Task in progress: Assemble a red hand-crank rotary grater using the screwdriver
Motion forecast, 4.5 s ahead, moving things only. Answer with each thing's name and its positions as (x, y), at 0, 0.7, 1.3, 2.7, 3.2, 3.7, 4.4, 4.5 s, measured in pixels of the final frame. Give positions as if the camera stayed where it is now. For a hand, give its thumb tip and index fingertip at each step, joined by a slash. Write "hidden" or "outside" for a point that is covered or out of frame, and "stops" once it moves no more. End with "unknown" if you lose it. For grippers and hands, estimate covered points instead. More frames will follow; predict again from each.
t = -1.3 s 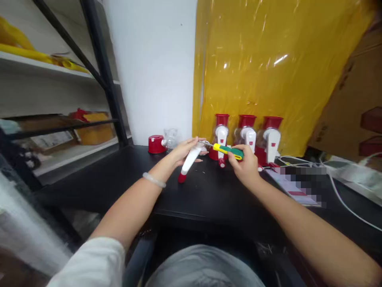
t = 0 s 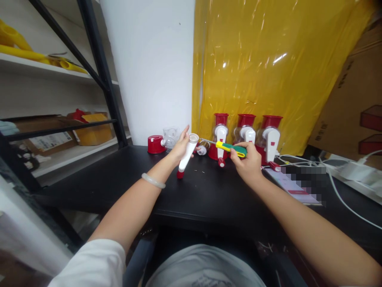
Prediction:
white crank handle with red grip: (187, 155) (195, 145) (202, 140) (201, 142) stops
left hand: (190, 132)/(190, 126) (197, 142)/(196, 128) (197, 146)/(199, 134) (199, 148)/(204, 138) stops
right hand: (230, 150)/(235, 148) (237, 149)/(241, 147) (241, 146)/(244, 148) (238, 148)/(242, 148) (239, 147)/(242, 148) (239, 147)/(242, 148) (239, 145)/(241, 145) (238, 145)/(241, 145)

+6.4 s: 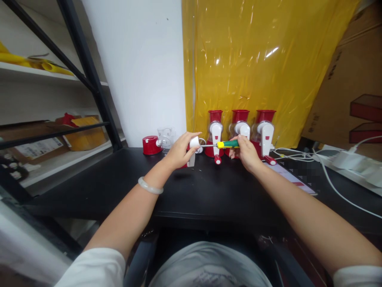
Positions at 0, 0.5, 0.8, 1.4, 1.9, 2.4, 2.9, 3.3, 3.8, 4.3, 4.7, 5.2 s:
white crank handle with red grip: (192, 155) (189, 165) (190, 167) (190, 164) (191, 163) (190, 163) (188, 165) (189, 165) (188, 169) (188, 169) (190, 164) (192, 160)
left hand: (198, 147)/(202, 135) (197, 146)/(200, 140) (197, 146)/(200, 141) (193, 143)/(197, 139) (191, 144)/(195, 138) (191, 143)/(195, 137) (192, 141)/(195, 139) (193, 141)/(196, 140) (196, 144)/(197, 146) (195, 141)/(198, 142) (188, 140)/(195, 136) (186, 148)/(193, 137)
right hand: (238, 135)/(233, 141) (234, 145)/(231, 142) (233, 143)/(231, 143) (234, 137)/(232, 140) (235, 136)/(232, 139) (234, 139)/(230, 140) (229, 141)/(227, 143) (230, 140)/(228, 146) (226, 145)/(228, 144) (230, 140)/(230, 140) (235, 138)/(235, 137) (238, 142)/(240, 137)

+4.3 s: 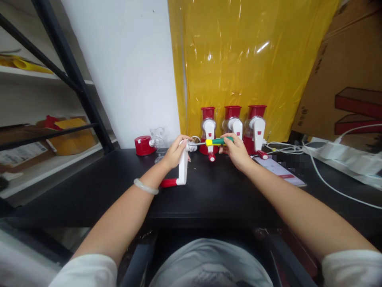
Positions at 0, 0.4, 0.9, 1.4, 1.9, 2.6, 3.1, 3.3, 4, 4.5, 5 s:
white crank handle with red grip: (183, 168) (183, 163) (185, 160) (185, 157) (184, 156) (185, 157) (184, 158) (184, 159) (184, 159) (184, 159) (185, 165)
left hand: (188, 140)/(191, 141) (181, 140)/(188, 135) (178, 148)/(185, 136) (180, 152)/(183, 137) (180, 152)/(183, 137) (184, 152)/(188, 138) (184, 150)/(190, 137) (186, 152)/(191, 137) (185, 152)/(191, 138) (186, 151)/(192, 138) (189, 143)/(193, 137)
right hand: (223, 137)/(223, 137) (228, 135)/(228, 133) (231, 139)/(232, 133) (233, 142)/(234, 135) (231, 142)/(234, 135) (232, 134)/(233, 137) (233, 138)/(233, 135) (232, 134)/(234, 133) (236, 136)/(231, 131) (232, 132)/(232, 132) (230, 130)/(229, 135)

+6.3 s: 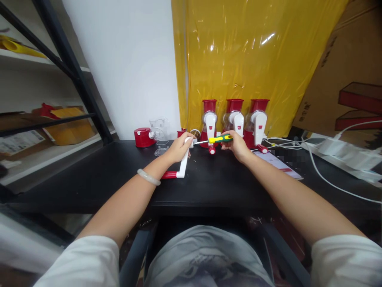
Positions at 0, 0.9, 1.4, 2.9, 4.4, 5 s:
right hand: (228, 130)/(223, 134) (223, 131)/(223, 137) (224, 138)/(223, 136) (223, 134)/(223, 137) (225, 130)/(223, 137) (223, 133)/(223, 136)

